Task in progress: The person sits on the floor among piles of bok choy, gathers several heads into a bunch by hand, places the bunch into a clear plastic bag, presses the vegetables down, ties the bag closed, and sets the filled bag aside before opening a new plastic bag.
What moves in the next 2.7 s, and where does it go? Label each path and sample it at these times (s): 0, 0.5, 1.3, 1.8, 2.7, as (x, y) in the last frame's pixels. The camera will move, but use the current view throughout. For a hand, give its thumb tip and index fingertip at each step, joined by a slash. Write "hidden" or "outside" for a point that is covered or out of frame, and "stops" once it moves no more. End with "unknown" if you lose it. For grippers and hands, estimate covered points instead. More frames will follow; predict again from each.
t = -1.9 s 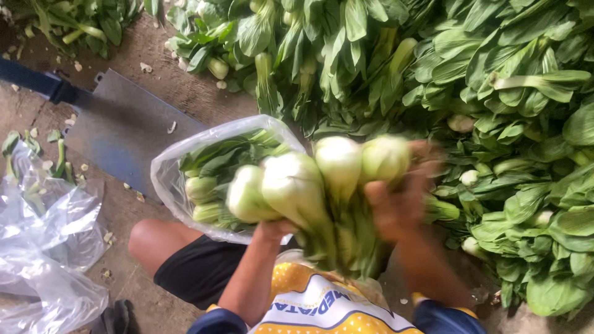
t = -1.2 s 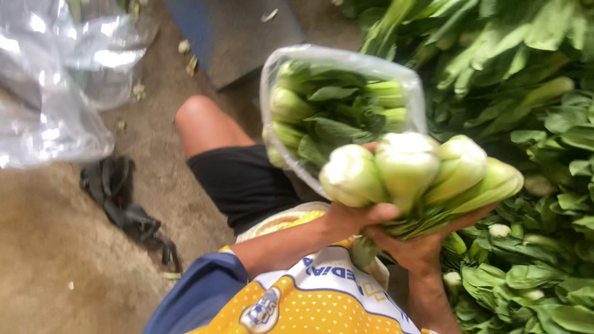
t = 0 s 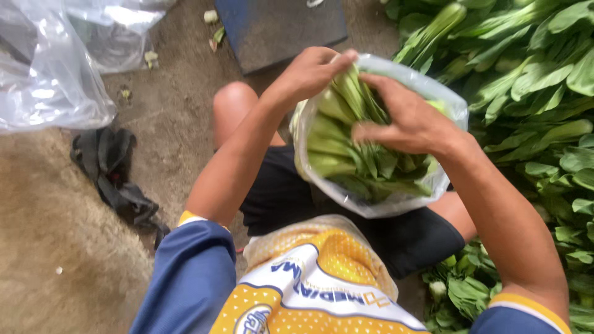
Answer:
clear plastic bag of bok choy: (381, 135) (382, 134) (394, 126) (395, 138) (400, 145)
bunch of bok choy: (357, 135) (363, 137) (386, 122) (391, 137) (393, 146)
left hand: (350, 58)/(342, 71) (374, 49)/(371, 47) (325, 144)/(316, 114) (322, 163)/(319, 138) (327, 176)/(324, 163)
right hand: (363, 142)/(369, 79) (362, 83)/(350, 77) (343, 157)/(339, 140) (332, 180)/(337, 152) (324, 175)/(328, 167)

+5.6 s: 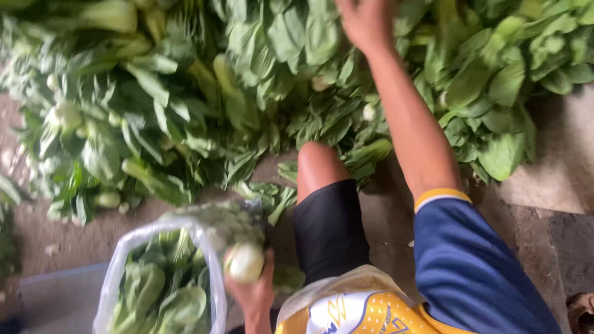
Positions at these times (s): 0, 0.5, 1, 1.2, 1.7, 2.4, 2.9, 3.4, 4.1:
bunch of bok choy: (249, 263) (245, 248) (279, 244) (270, 254) (263, 234) (261, 268) (260, 267) (234, 260) (194, 305)
left hand: (269, 251)/(246, 247) (268, 237)/(243, 218) (283, 249)/(263, 221) (274, 259)/(256, 229) (276, 239)/(245, 216) (240, 288)/(248, 248) (240, 286)/(243, 249) (227, 290)/(223, 251) (213, 329)/(205, 310)
right hand: outside (390, 73)/(426, 29) (370, 91)/(371, 70) (424, 50)/outside (348, 121)/(342, 92) (281, 254)/(271, 230) (420, 91)/(470, 50) (254, 259)/(234, 199) (190, 320)/(185, 269)

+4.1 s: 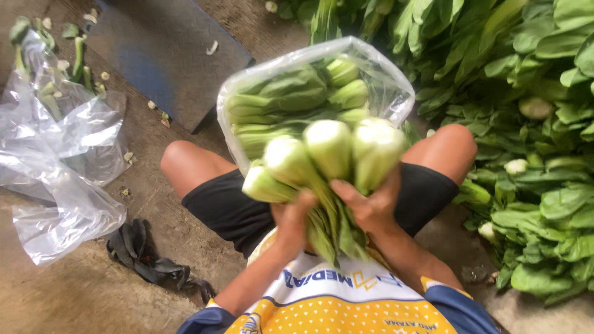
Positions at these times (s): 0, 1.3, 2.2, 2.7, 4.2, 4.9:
clear plastic bag of bok choy: (311, 102) (306, 143) (309, 147) (306, 140) (322, 138) (310, 130)
bunch of bok choy: (325, 172) (333, 146) (323, 153) (313, 146) (335, 126) (330, 134)
left hand: (313, 199)/(303, 177) (342, 129)/(326, 94) (338, 113)/(333, 111) (359, 118)/(356, 109) (339, 172)/(342, 143) (337, 156)/(321, 108)
right hand: (338, 184)/(364, 145) (373, 111)/(376, 109) (376, 117)/(378, 120) (380, 110)/(385, 113) (337, 212)/(341, 210) (371, 200)/(381, 199)

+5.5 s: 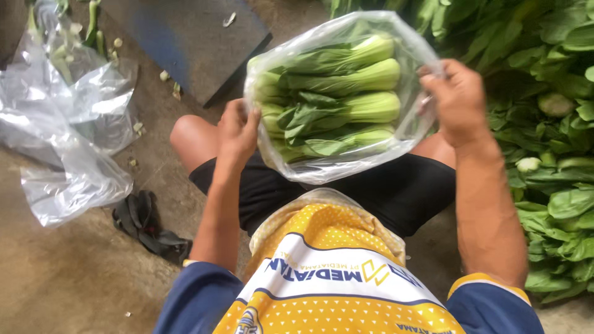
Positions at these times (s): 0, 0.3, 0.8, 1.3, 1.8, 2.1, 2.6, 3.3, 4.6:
clear plastic bag of bok choy: (339, 97) (332, 103) (334, 111) (328, 128) (332, 92) stops
bunch of bok choy: hidden hidden hidden hidden outside outside outside outside (493, 40)
left hand: (255, 106)/(245, 98) (227, 107)/(220, 103) (248, 58)/(246, 47) (243, 87)/(239, 58) outside outside outside unknown
right hand: (424, 75)/(419, 71) (461, 55)/(460, 62) (353, 185)/(351, 166) outside outside outside outside outside (571, 9)/(563, 24)

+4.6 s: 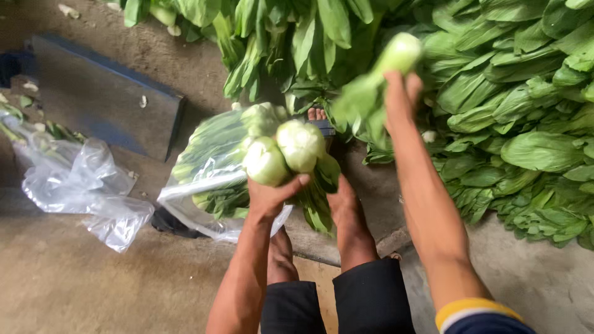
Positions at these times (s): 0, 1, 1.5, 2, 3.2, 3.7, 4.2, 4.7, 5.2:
clear plastic bag of bok choy: (223, 176) (223, 176) (223, 176) (223, 176) hidden hidden (216, 181) (232, 167) (227, 182)
bunch of bok choy: (292, 162) (335, 204) (283, 168) (251, 232) (209, 198) (213, 193) (209, 189) (207, 184) (207, 191)
left hand: (305, 179)/(281, 138) (313, 214)/(310, 168) (298, 186)/(290, 160) (277, 237)/(276, 211) unknown

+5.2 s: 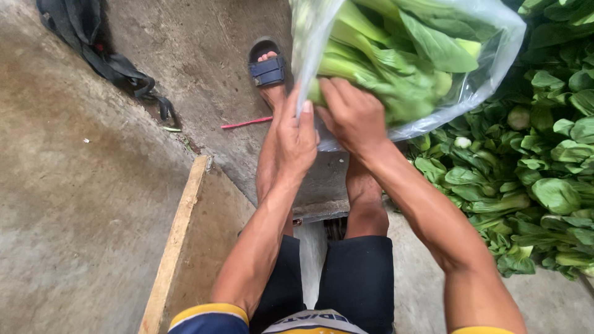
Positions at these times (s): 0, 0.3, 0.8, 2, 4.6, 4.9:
clear plastic bag of bok choy: (404, 65) (401, 69) (378, 83) (435, 127) stops
bunch of bok choy: (390, 56) (389, 59) (391, 77) (492, 195) stops
bunch of bok choy: hidden hidden hidden hidden (511, 257) (532, 240)
left hand: (308, 110)/(303, 86) (314, 113)/(311, 89) (336, 66)/(392, 44) (369, 213)/(393, 202) (512, 273)/(513, 239) (522, 262)/(529, 225)
right hand: (322, 105)/(324, 85) (310, 96)/(314, 83) (437, 112)/(453, 109) (463, 202)/(472, 206) unknown

